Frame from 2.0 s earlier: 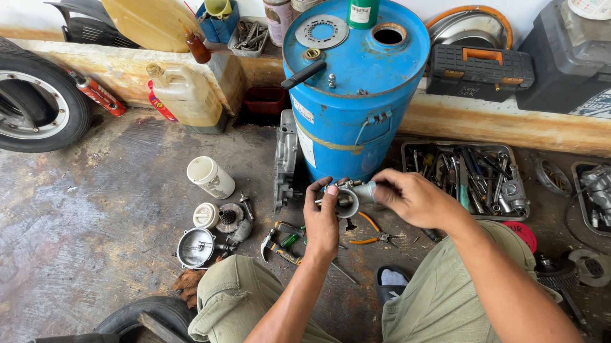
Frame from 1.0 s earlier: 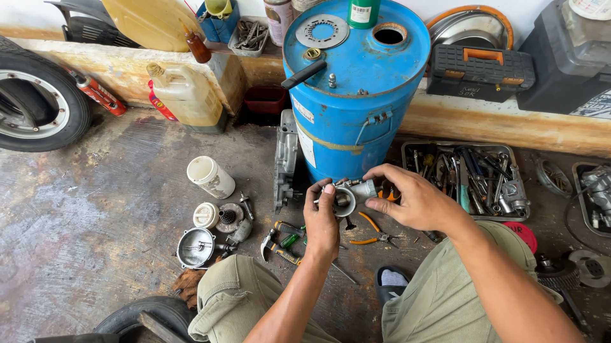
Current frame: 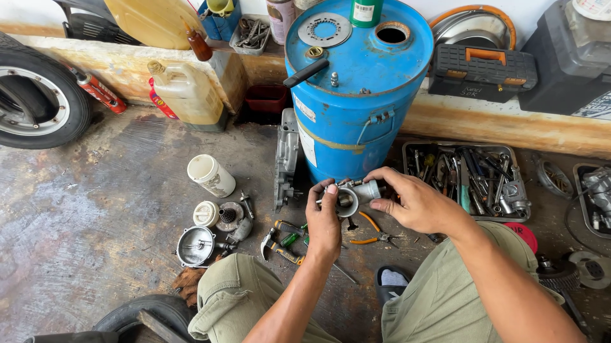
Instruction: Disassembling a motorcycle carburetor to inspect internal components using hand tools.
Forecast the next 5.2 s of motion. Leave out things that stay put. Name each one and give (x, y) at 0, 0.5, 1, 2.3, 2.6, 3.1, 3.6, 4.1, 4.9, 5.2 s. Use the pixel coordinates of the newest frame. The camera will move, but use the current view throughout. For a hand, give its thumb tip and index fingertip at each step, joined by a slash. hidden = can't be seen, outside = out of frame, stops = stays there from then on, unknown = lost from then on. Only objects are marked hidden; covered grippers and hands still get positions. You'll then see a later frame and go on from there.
right hand: (376, 204)/(368, 183) (377, 200)/(371, 185) (376, 201)/(369, 183) (376, 189)/(373, 188) (377, 200)/(371, 184) (378, 200)/(371, 182) (378, 198)/(372, 185) (379, 196)/(374, 189) (379, 200)/(371, 182) (378, 188)/(374, 191)

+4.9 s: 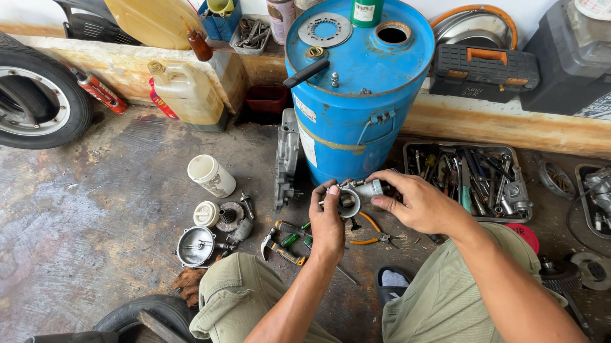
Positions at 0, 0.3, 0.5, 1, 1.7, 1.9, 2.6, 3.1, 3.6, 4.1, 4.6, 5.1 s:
silver carburetor body: (349, 198) (351, 198) (351, 198) (338, 192) (345, 191) (346, 190) (341, 189) stops
round metal carburetor cap: (377, 187) (379, 184) (378, 185) (391, 176) (401, 171) (407, 172) (406, 172) (406, 174) (408, 172) (409, 171) (419, 166) (432, 158)
long coil spring: hidden hidden hidden (369, 181) (383, 176) (385, 174) (382, 173) (380, 172) (382, 169) (381, 168) (386, 163) (391, 160)
left hand: (332, 189)/(331, 183) (337, 189)/(334, 184) (336, 189)/(334, 183) (316, 181)/(320, 177) (323, 182)/(329, 182) (326, 182)/(330, 182) (321, 178)/(325, 183) (320, 175)/(330, 182) (334, 184)/(331, 184) (332, 182)/(330, 182) stops
right hand: (379, 200)/(371, 182) (378, 188)/(374, 191) (379, 191)/(373, 189) (385, 185)/(378, 175) (385, 181)/(386, 166) (383, 180)/(387, 168) (385, 181)/(383, 165) (384, 182)/(380, 163) (385, 174)/(382, 155) (389, 173)/(388, 154) (397, 165)/(396, 147) (411, 153)/(409, 141)

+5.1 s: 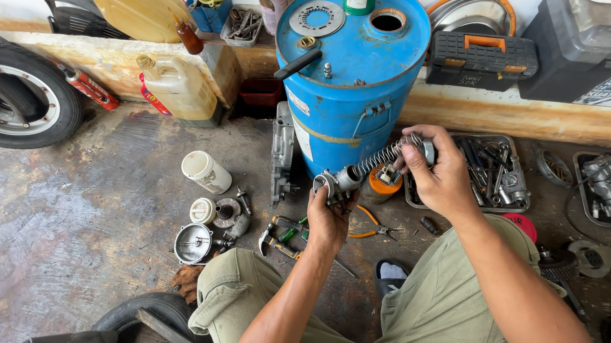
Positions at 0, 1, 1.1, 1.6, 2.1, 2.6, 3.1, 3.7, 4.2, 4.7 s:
silver carburetor body: (335, 184) (331, 187) (328, 187) (318, 183) (320, 181) (328, 166) (328, 154) stops
round metal carburetor cap: (429, 152) (442, 145) (438, 145) (414, 159) (411, 162) (453, 94) (423, 89) (413, 84) (387, 51) (370, 65)
long coil spring: (388, 154) (395, 154) (395, 150) (374, 162) (380, 166) (397, 88) (379, 91) (369, 87) (374, 85) (374, 85)
left hand: (325, 179)/(323, 178) (321, 181)/(326, 181) (320, 181)/(319, 184) (308, 176)/(305, 182) (311, 174)/(307, 179) (311, 165)/(324, 154) (307, 154)/(325, 141) (307, 153)/(326, 141) (313, 156)/(331, 146) (313, 156)/(330, 146)
right hand: (407, 146)/(406, 134) (425, 137)/(417, 127) (418, 139)/(413, 128) (396, 163)/(393, 143) (393, 166)/(388, 146) (429, 97)/(434, 75) (403, 93)/(402, 80) (393, 87)/(390, 74) (376, 66)/(377, 52) (368, 58)/(368, 48)

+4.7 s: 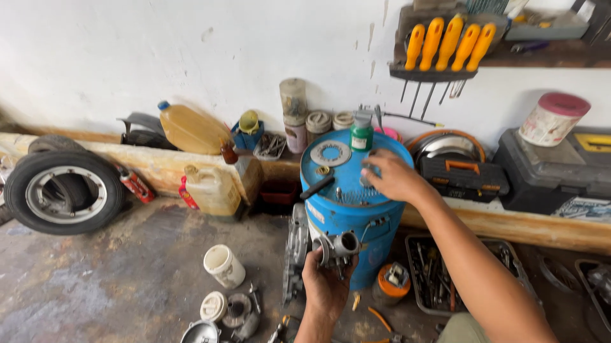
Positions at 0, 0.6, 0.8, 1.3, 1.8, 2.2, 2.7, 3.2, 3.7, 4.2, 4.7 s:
silver carburetor body: (333, 251) (334, 256) (332, 257) (341, 253) (336, 206) (349, 168) (362, 171) (371, 248) (365, 274) (356, 271) (354, 271)
cylindrical metal throttle slide: hidden hidden hidden (368, 253) (403, 186) (404, 169) (398, 180) (393, 178) stops
left hand: (319, 249)/(334, 241) (322, 256)/(335, 245) (320, 256)/(335, 246) (327, 251)/(340, 243) (321, 210)/(330, 204) (363, 166)/(329, 151) (385, 180)/(344, 159) (382, 275)/(353, 246) (387, 308)/(360, 251) (381, 301)/(347, 248) (380, 301)/(344, 248)
right hand: (365, 171)/(365, 163) (349, 273)/(360, 272) (348, 270)/(357, 268) (363, 272)/(381, 269) (401, 199)/(406, 159) (397, 178)/(401, 162) (398, 187)/(400, 163) (388, 241)/(377, 218) (378, 259)/(371, 243) (384, 265)/(390, 284) (382, 266)/(390, 292)

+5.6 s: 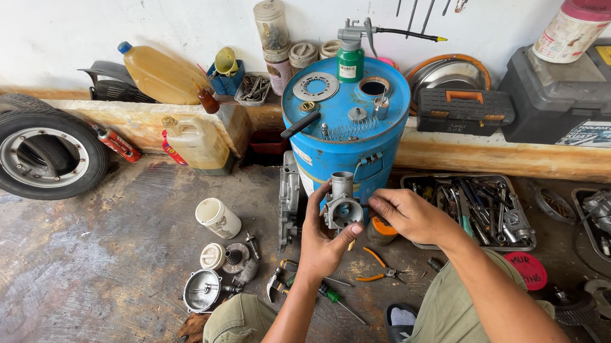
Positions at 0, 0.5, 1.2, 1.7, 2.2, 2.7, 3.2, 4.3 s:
left hand: (361, 227)/(330, 181) (355, 224)/(325, 180) (352, 224)/(324, 180) (358, 227)/(325, 180) (345, 223)/(325, 181) (345, 223)/(323, 181) (320, 213)/(331, 185) (348, 219)/(325, 181)
right hand: (375, 200)/(377, 222) (365, 211)/(367, 210) (372, 203)/(369, 215) (369, 208)/(367, 207) (373, 202)/(380, 220) (369, 216)/(368, 203) (365, 210)/(372, 223) (364, 209)/(367, 209)

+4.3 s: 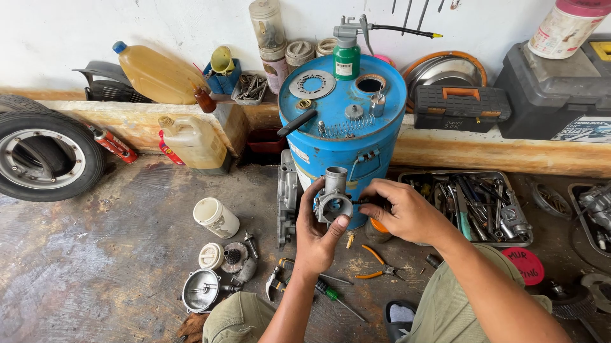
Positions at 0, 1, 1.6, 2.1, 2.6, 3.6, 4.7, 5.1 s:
small dark adjustment screw: (359, 201) (361, 199) (363, 199) (366, 201) (361, 198) (360, 200) (364, 201) (370, 185)
left hand: (346, 217)/(323, 179) (351, 222)/(320, 182) (353, 221)/(321, 182) (365, 227)/(329, 185) (354, 222)/(321, 182) (348, 220)/(318, 181) (356, 221)/(324, 183) (347, 212)/(318, 183)
right hand: (361, 207)/(364, 207) (367, 207)/(364, 200) (367, 209)/(360, 196) (366, 210)/(358, 196) (371, 199)/(362, 198) (374, 197)/(363, 204) (369, 210)/(363, 203) (373, 193)/(362, 184)

